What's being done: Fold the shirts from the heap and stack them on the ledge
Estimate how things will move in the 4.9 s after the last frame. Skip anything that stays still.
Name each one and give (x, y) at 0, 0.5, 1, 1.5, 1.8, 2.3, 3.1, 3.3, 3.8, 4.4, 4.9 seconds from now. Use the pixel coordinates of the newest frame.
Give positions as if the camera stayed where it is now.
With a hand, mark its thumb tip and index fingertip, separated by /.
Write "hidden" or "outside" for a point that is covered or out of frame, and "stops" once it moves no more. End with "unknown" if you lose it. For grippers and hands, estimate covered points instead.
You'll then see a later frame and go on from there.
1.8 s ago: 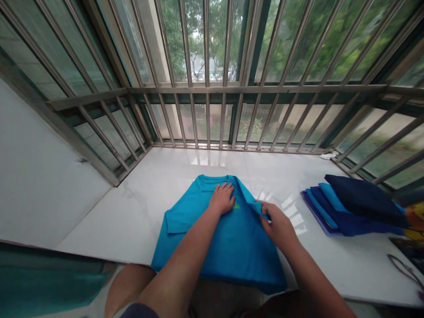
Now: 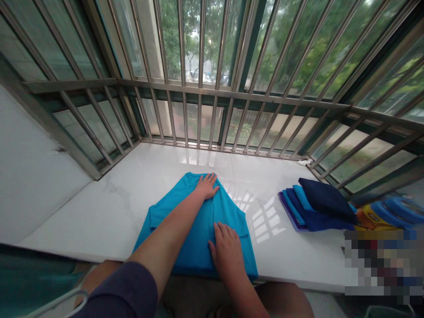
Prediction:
turquoise T-shirt: (199, 227) (199, 227) (199, 227) (199, 227) (199, 227) (199, 227) (199, 227) (199, 227) (200, 229) (202, 228) (200, 237)
left hand: (219, 186)/(219, 176) (184, 226)/(185, 217) (176, 227)/(179, 228) (190, 198)/(191, 189) (193, 198)/(192, 187) (193, 197)/(193, 186) (196, 201)/(194, 187) (197, 204)/(195, 189) (188, 177)/(186, 174) (186, 181)/(187, 179) (169, 234)/(176, 230)
right hand: (211, 238)/(211, 225) (214, 228)/(214, 228) (208, 233)/(207, 231) (209, 191)/(212, 182) (207, 182)/(214, 174) (206, 196)/(214, 183) (206, 217)/(215, 201) (207, 220)/(217, 204) (217, 193)/(218, 193) (220, 179)/(221, 178) (219, 240)/(216, 237)

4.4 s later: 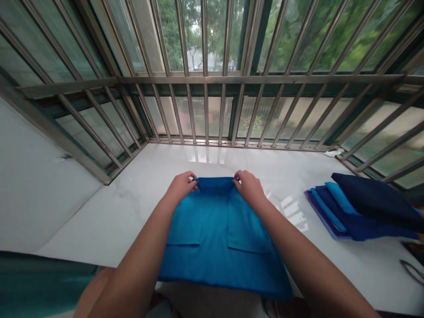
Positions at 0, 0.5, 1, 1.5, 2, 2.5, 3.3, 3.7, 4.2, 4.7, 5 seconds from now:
turquoise T-shirt: (217, 234) (216, 243) (215, 243) (217, 244) (220, 235) (223, 227) (224, 241) (229, 237) (222, 238) (225, 240) (226, 239)
left hand: (196, 182)/(197, 180) (182, 243)/(189, 237) (209, 218)/(207, 203) (183, 207)/(181, 202) (190, 190)/(187, 187) (193, 165)/(192, 163) (197, 207)/(200, 197) (194, 207)/(196, 198) (155, 203)/(159, 204) (167, 201)/(166, 211) (172, 205)/(169, 214)
right hand: (235, 179)/(236, 178) (238, 250)/(235, 246) (219, 221)/(223, 205) (248, 212)/(249, 207) (247, 191)/(249, 191) (252, 169)/(253, 168) (242, 218)/(241, 204) (270, 206)/(273, 196) (289, 221)/(287, 224) (273, 205)/(275, 209) (276, 208)/(278, 207)

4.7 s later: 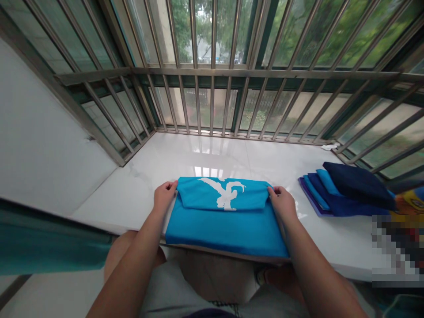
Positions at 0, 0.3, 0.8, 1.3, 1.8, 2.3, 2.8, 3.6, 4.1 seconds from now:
turquoise T-shirt: (225, 216) (226, 216) (225, 216) (227, 213) (227, 214) (224, 196) (235, 197) (228, 196) (225, 199)
left hand: (176, 181)/(175, 190) (180, 185)/(177, 192) (186, 188)/(186, 190) (197, 232)/(195, 215) (170, 237)/(177, 230) (183, 183)/(179, 185) (181, 182)/(179, 184) (180, 184)/(180, 188) (180, 184)/(179, 189)
right hand: (268, 188)/(270, 192) (271, 190)/(273, 190) (245, 218)/(243, 207) (253, 251)/(253, 228) (289, 254)/(278, 241) (271, 190)/(271, 192) (279, 195)/(283, 200) (202, 199)/(200, 195) (194, 229)/(203, 202)

